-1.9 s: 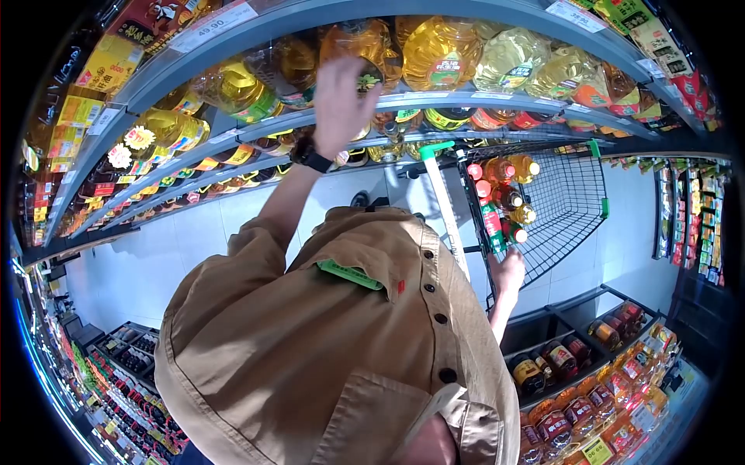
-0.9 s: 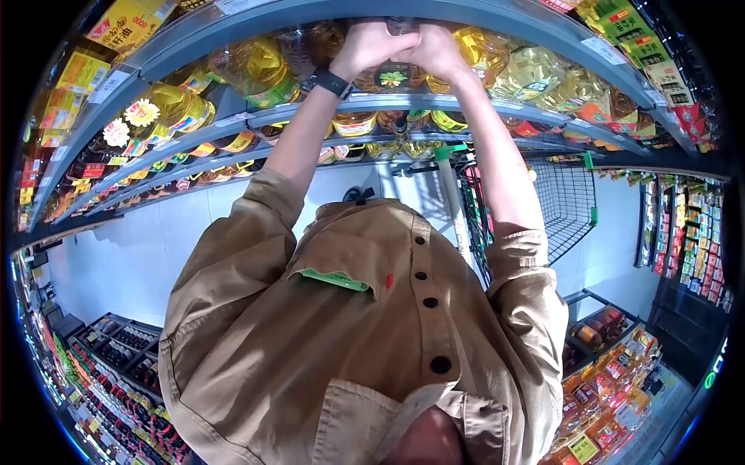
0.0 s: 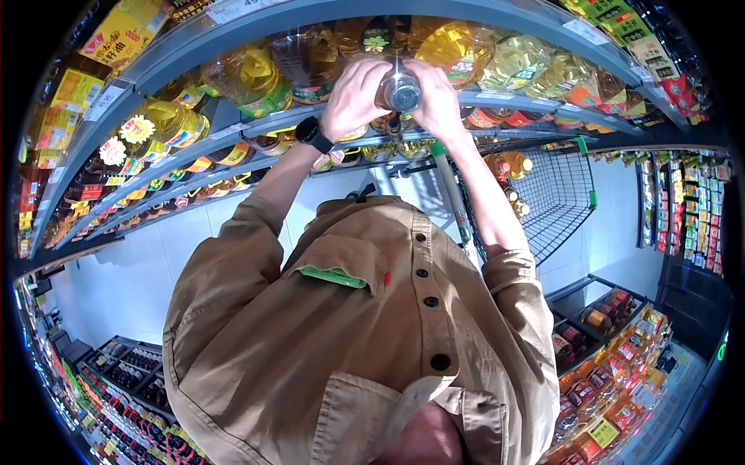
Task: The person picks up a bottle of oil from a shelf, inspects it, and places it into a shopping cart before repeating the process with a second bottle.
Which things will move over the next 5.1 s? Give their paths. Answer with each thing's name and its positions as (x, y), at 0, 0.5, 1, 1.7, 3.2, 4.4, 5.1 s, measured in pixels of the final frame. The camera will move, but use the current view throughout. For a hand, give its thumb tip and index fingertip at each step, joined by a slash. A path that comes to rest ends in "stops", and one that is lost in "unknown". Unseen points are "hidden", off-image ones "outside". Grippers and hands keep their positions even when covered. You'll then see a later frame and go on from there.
golden peanut oil bottle with black label: (393, 91) (421, 114) (507, 183) (511, 183) (508, 183) (508, 190) (502, 189)
left hand: (391, 103)/(389, 66) (422, 155)/(417, 80) (531, 155)/(537, 144) (503, 156)/(509, 142) (503, 166)/(506, 151) (514, 172)/(517, 167) (492, 160)/(496, 159)
right hand: (405, 93)/(409, 65) (432, 165)/(464, 83) (511, 231)/(525, 190) (511, 223)/(528, 199) (513, 223)/(522, 199) (506, 223)/(514, 205) (505, 224)/(520, 205)

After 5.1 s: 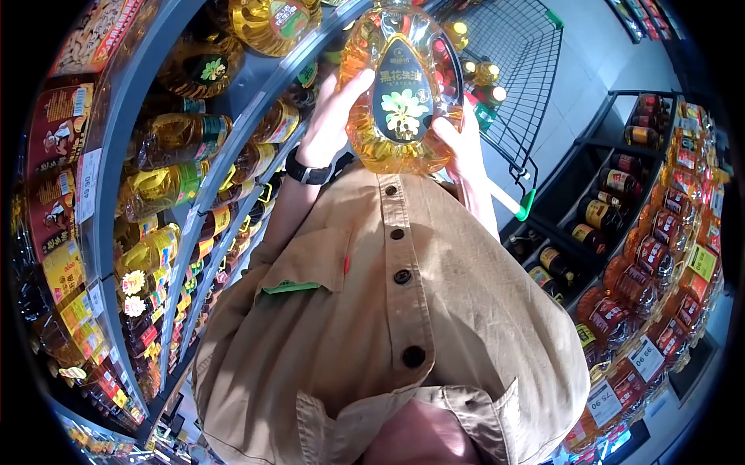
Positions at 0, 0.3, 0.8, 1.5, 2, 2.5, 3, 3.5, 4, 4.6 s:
golden peanut oil bottle with black label: (402, 88) (399, 91) (402, 95) (402, 95) (402, 98) (400, 99) (399, 99) (401, 98) (404, 105) (415, 105)
left hand: (361, 72)/(373, 64) (364, 74)/(379, 65) (366, 77)/(381, 69) (361, 77)/(378, 68) (363, 80)/(377, 70) (364, 81)/(379, 68) (358, 80)/(374, 66) (361, 78)/(377, 63) (362, 84)/(378, 70) (377, 78)/(398, 73)
right hand: (431, 121)/(442, 86) (430, 119)/(441, 91) (430, 118)/(440, 98) (433, 120)/(442, 91) (435, 126)/(443, 94) (433, 128)/(443, 94) (431, 130)/(442, 95) (432, 132)/(447, 92) (434, 139)/(450, 97) (444, 140)/(459, 102)

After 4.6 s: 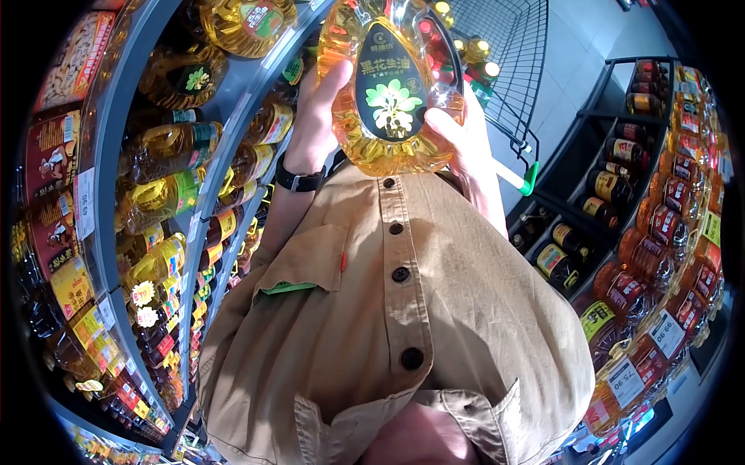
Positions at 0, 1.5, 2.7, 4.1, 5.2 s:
golden peanut oil bottle with black label: (388, 81) (388, 75) (392, 56) (419, 65) (398, 105)
left hand: (341, 59)/(367, 52) (353, 55)/(360, 49) (332, 24)/(339, 7) (306, 56)/outside (381, 131)/(370, 61)
right hand: (423, 113)/(436, 73) (413, 96)/(430, 63) (429, 89)/(430, 35) (474, 75)/(425, 50) (405, 153)/(418, 60)

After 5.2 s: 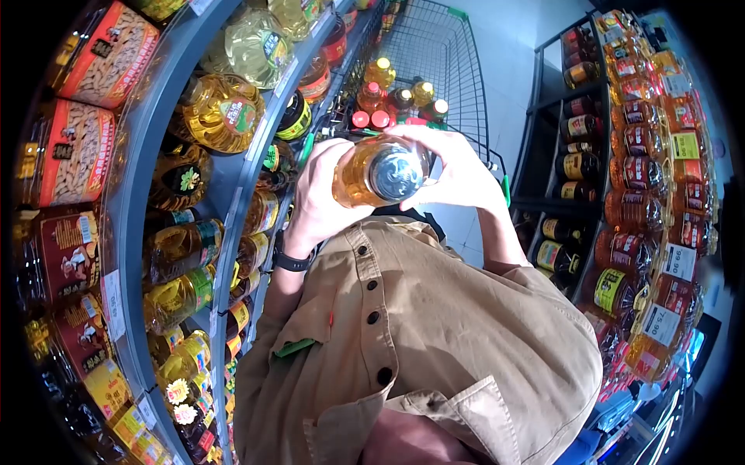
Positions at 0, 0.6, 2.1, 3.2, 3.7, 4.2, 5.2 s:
golden peanut oil bottle with black label: (378, 171) (430, 175) (417, 93) (419, 87) stops
wire shopping cart with green trim: (419, 93) (419, 93) (419, 93) (419, 93) (415, 109) (422, 121) (431, 110)
left hand: (374, 197)/(354, 144) (421, 147)/(424, 94) (413, 81)/(401, 69) (381, 149)/(368, 133) (372, 153)/(367, 154) (381, 175)/(373, 169) (389, 163)/(381, 163)
right hand: (401, 210)/(390, 133) (445, 142)/(444, 92) (413, 79)/(406, 64) (435, 161)/(439, 147) (441, 177)/(441, 166) (447, 191)/(450, 183) (456, 180)/(458, 177)

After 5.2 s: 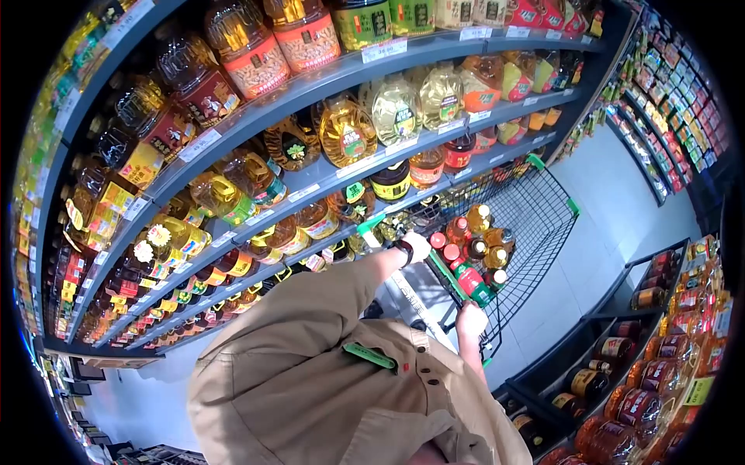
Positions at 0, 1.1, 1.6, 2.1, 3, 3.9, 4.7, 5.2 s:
wire shopping cart with green trim: (489, 250) (508, 235) (515, 217) (522, 211) (526, 201) (542, 195) stops
left hand: (422, 258)/(417, 253) (452, 237)/(448, 236) (469, 222)/(464, 219) (472, 213)/(468, 213) (484, 204)/(480, 206) (494, 199)/(492, 200) stops
right hand: (461, 308)/(464, 307) (490, 289)/(495, 288) (503, 269)/(508, 269) (507, 262)/(514, 263) (519, 253)/(524, 253) (530, 245)/(536, 245) stops

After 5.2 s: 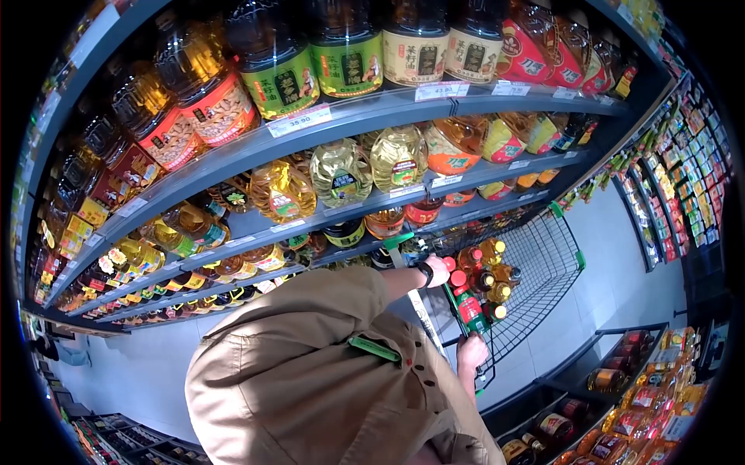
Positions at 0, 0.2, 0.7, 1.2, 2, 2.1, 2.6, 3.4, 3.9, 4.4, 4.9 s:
dark oil bottle with green label: (272, 64) (272, 64) (272, 64) (272, 64) (272, 64) (272, 64) (272, 64) (279, 42) (276, 42) (265, 154) (439, 253)
wire shopping cart with green trim: (498, 285) (497, 285) (495, 287) (494, 288) (489, 286) (484, 283) (306, 297) stops
left hand: (435, 278)/(434, 278) (436, 280)/(434, 278) (438, 279)/(435, 278) (433, 282)/(431, 282) (432, 296)/(428, 286) (429, 298)/(426, 286) (367, 194)/(355, 163) (292, 49)/(218, 47) (298, 67)/(200, 60) (198, 174)/(146, 172) (373, 287)/(404, 192)
right hand: (464, 339)/(470, 339) (464, 338)/(470, 339) (462, 339)/(470, 338) (462, 343)/(468, 343) (451, 347)/(463, 341) (451, 355)/(462, 343) (380, 231)/(396, 178) outside (203, 17)/(224, 0) (191, 376)/(111, 284) (481, 286)/(480, 238)

